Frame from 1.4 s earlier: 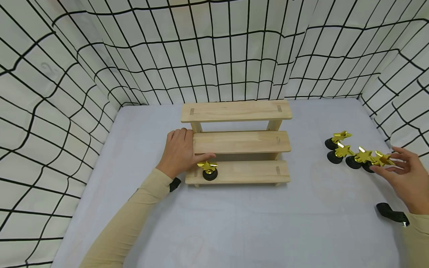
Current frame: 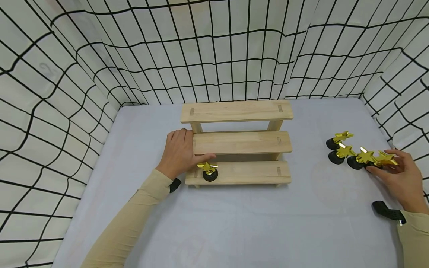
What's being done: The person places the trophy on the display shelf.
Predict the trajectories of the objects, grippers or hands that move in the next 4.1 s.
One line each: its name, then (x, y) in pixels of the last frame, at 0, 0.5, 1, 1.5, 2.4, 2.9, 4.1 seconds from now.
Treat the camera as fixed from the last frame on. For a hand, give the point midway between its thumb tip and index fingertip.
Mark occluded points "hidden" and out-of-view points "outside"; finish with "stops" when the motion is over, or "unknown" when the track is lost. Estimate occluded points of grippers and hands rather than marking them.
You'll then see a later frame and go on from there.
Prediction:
gold star trophy with black base: (379, 162) (380, 162) (387, 161) (394, 156) (402, 148) (399, 141) (375, 137)
right hand: (365, 156) (365, 158) (371, 156) (376, 153) (388, 142) (385, 137) (361, 137)

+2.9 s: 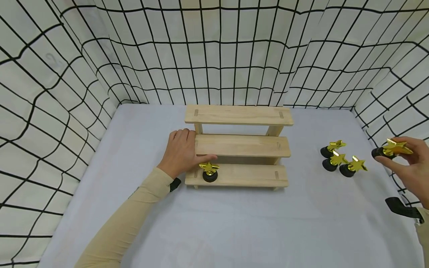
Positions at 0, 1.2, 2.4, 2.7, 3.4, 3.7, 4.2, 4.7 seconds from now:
gold star trophy with black base: (389, 150) (368, 146) (331, 152) (322, 156) (300, 167) (289, 171) (277, 173) (271, 173)
right hand: (376, 146) (354, 145) (318, 153) (310, 157) (286, 169) (277, 172) (264, 175) (259, 174)

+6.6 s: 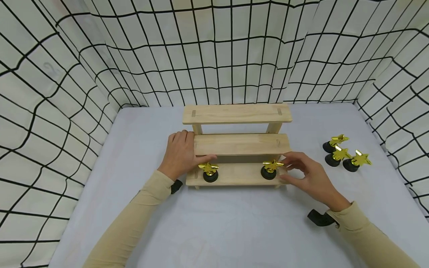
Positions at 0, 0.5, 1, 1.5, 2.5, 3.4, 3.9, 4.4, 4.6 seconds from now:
right hand: (274, 167) (297, 159) (327, 150) (353, 142) (366, 145) (352, 153) (347, 155) (344, 156) (343, 155)

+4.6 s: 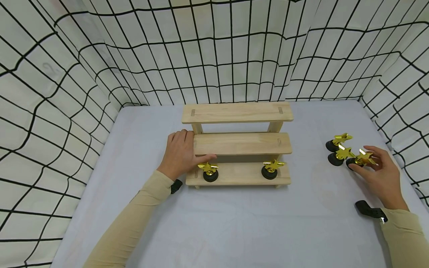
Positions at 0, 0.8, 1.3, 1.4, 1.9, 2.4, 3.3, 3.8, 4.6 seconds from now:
gold star trophy with black base: (359, 161) (359, 160) (358, 159) (358, 159) (366, 157) (369, 152) (372, 142) (360, 138) (331, 135)
right hand: (347, 155) (345, 157) (344, 156) (345, 156) (351, 154) (354, 148) (359, 139) (348, 137) (319, 135)

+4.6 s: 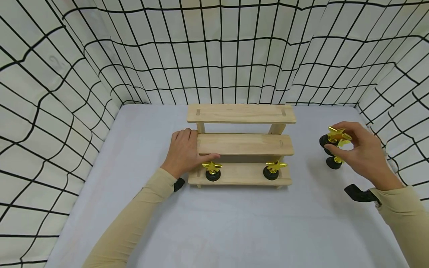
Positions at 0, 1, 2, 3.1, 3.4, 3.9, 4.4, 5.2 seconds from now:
gold star trophy with black base: (332, 138) (305, 136) (272, 134) (235, 130) (226, 136) (219, 137) (214, 139) (211, 139)
right hand: (320, 138) (294, 138) (260, 136) (221, 131) (213, 136) (204, 138) (200, 140) (198, 140)

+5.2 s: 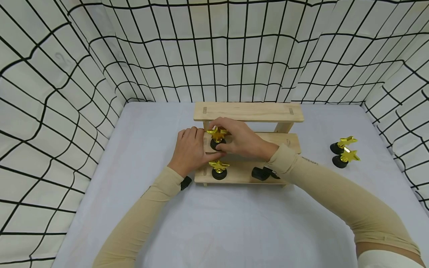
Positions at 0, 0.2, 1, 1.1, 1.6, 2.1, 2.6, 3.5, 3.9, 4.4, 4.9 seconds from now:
right hand: (204, 138) (204, 138) (214, 135) (217, 134) (233, 129) (253, 127) (283, 123) (334, 123) (348, 128) (355, 138) (350, 148)

